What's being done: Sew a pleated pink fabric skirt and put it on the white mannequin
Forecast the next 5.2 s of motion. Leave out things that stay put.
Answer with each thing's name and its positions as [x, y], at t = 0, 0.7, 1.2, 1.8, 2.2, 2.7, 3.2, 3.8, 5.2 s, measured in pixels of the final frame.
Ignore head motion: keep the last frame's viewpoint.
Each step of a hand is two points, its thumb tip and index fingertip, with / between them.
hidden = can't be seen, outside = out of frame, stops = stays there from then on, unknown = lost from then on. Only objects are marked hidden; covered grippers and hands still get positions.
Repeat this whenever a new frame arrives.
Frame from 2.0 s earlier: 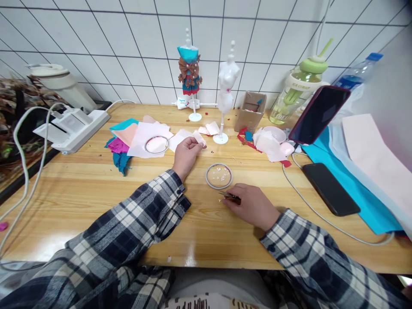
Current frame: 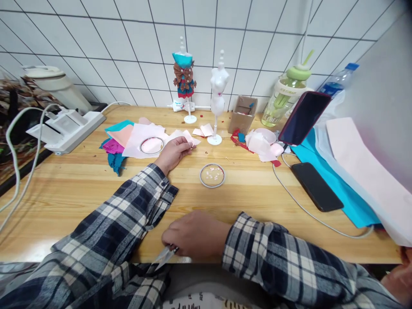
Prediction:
small black thread snips: [167, 252] [163, 267] [223, 169] [235, 161] [249, 166] stops
pale pink fabric strip with jagged edge: [192, 141] [193, 140] [194, 141] [198, 147] [202, 152] [220, 160] [217, 165] [217, 166] [223, 155]
left hand: [195, 144]/[191, 144] [195, 144]/[191, 144] [195, 145]/[192, 143] [204, 151]/[199, 152] [210, 157]/[205, 160] [215, 162]/[213, 164] [219, 164]/[214, 166] [215, 161]/[213, 162] [200, 159]/[202, 152]
right hand: [172, 244]/[173, 242] [164, 264]/[162, 266] [214, 170]/[209, 169] [230, 164]/[228, 159] [221, 163]/[221, 156] [226, 159]/[222, 162] [223, 161]/[222, 167] [223, 160]/[222, 169] [246, 147]/[242, 150]

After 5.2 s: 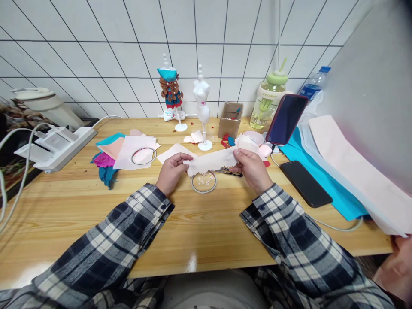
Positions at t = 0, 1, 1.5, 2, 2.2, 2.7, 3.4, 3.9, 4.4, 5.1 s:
small black thread snips: [230, 173] [230, 173] [227, 171] [225, 170] [224, 169] [235, 155] [203, 179] stops
pale pink fabric strip with jagged edge: [212, 161] [211, 162] [202, 190] [188, 182] [184, 182] [183, 176] [191, 182] stops
left hand: [190, 167]/[192, 159] [186, 170]/[190, 160] [207, 181]/[215, 174] [193, 176]/[195, 177] [191, 172]/[191, 176] [187, 164]/[187, 167] [197, 174]/[197, 175] stops
right hand: [232, 151]/[230, 155] [233, 151]/[231, 155] [205, 176]/[203, 183] [225, 174]/[226, 170] [227, 174]/[227, 171] [236, 162]/[232, 156] [207, 181]/[210, 193] stops

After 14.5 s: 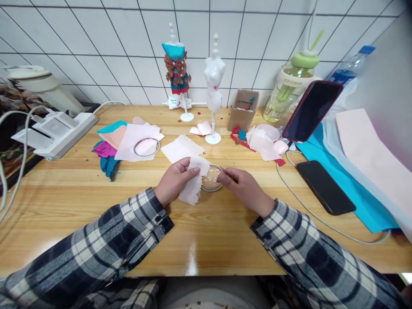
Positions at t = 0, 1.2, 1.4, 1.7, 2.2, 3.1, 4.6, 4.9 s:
small black thread snips: [228, 175] [234, 176] [230, 175] [223, 173] [217, 176] [225, 167] [229, 164] [223, 174]
pale pink fabric strip with jagged edge: [194, 180] [204, 179] [202, 176] [204, 178] [202, 174] [199, 169] [206, 182] [204, 179]
left hand: [204, 169]/[203, 166] [207, 180]/[213, 166] [205, 173]/[209, 160] [206, 175]/[207, 166] [205, 173]/[204, 161] [204, 173]/[198, 153] [198, 175]/[207, 176] [198, 172]/[203, 163]
right hand: [215, 177]/[218, 184] [229, 164]/[219, 176] [215, 182]/[213, 181] [221, 172]/[214, 184] [222, 170]/[217, 185] [229, 166]/[224, 176] [220, 167]/[218, 173] [210, 182]/[212, 177]

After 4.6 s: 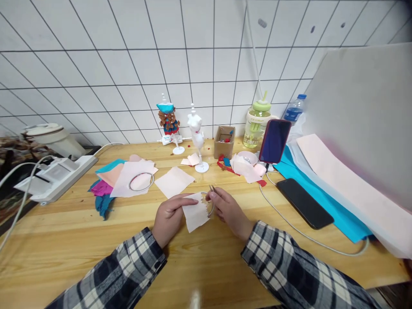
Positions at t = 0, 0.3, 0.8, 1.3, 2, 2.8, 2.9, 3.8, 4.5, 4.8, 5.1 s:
small black thread snips: [214, 191] [211, 201] [221, 194] [214, 199] [215, 199] [218, 205] [213, 198] [216, 199] [216, 197] [215, 199] [215, 203]
pale pink fabric strip with jagged edge: [196, 211] [194, 209] [202, 209] [197, 207] [199, 207] [199, 210] [200, 209] [201, 208] [204, 212] stops
left hand: [188, 205]/[197, 205] [188, 202]/[192, 193] [187, 196]/[200, 194] [199, 207]/[194, 195] [200, 206]/[201, 199] [195, 207]/[197, 211] [195, 207]/[199, 209] [203, 209]/[202, 207] [206, 215]/[207, 212] [207, 217]/[207, 215] [207, 215]/[207, 216]
right hand: [207, 196]/[206, 201] [199, 210]/[202, 205] [206, 201]/[210, 197] [202, 208]/[204, 193] [203, 207]/[202, 204] [209, 198]/[205, 200] [206, 200]/[203, 203] [204, 208]/[206, 202] [206, 202]/[207, 203] [207, 204]/[208, 204] [204, 209]/[205, 207]

